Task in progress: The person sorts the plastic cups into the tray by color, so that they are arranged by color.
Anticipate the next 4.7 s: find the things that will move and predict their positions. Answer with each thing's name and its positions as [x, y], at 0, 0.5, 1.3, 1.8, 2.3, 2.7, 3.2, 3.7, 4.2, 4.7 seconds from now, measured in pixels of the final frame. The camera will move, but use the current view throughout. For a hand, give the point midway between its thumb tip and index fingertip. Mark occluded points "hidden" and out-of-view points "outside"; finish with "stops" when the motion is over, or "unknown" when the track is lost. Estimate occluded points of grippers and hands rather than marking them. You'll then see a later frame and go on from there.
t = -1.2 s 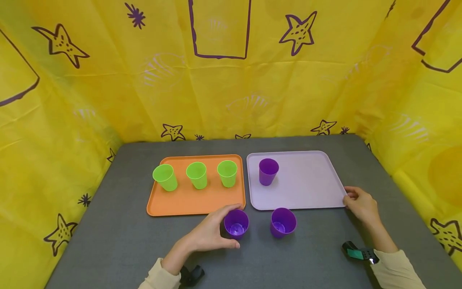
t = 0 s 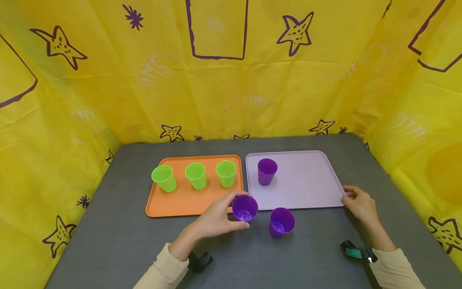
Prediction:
purple plastic cup: [245, 209] [258, 192] [290, 171] [304, 166] [302, 163] [303, 164] [299, 168] [298, 172] stops
left hand: [247, 213] [260, 193] [293, 172] [308, 165] [305, 160] [303, 162] [298, 167] [297, 173] [299, 169] [303, 161]

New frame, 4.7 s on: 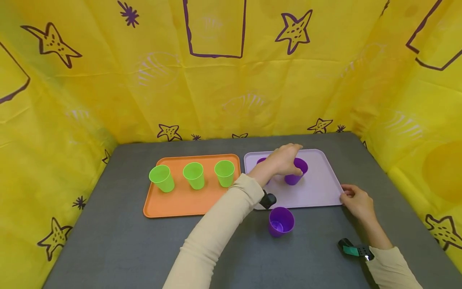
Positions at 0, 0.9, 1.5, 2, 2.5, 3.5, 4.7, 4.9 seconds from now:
purple plastic cup: [281, 222] [281, 222] [281, 222] [281, 222] [281, 221] [300, 208] [329, 183] [330, 180]
left hand: [302, 161] [306, 182] [291, 214] [284, 222] [284, 225] [304, 211] [332, 184] [333, 181]

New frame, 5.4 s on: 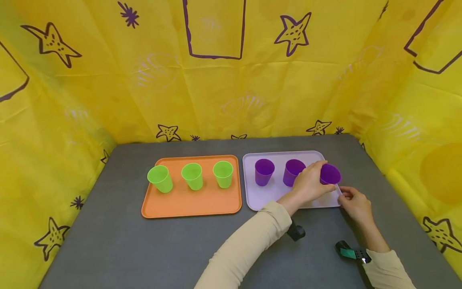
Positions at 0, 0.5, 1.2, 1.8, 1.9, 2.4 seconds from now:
left hand: [332, 174] [330, 171] [329, 168] [328, 166] [328, 165] [335, 160]

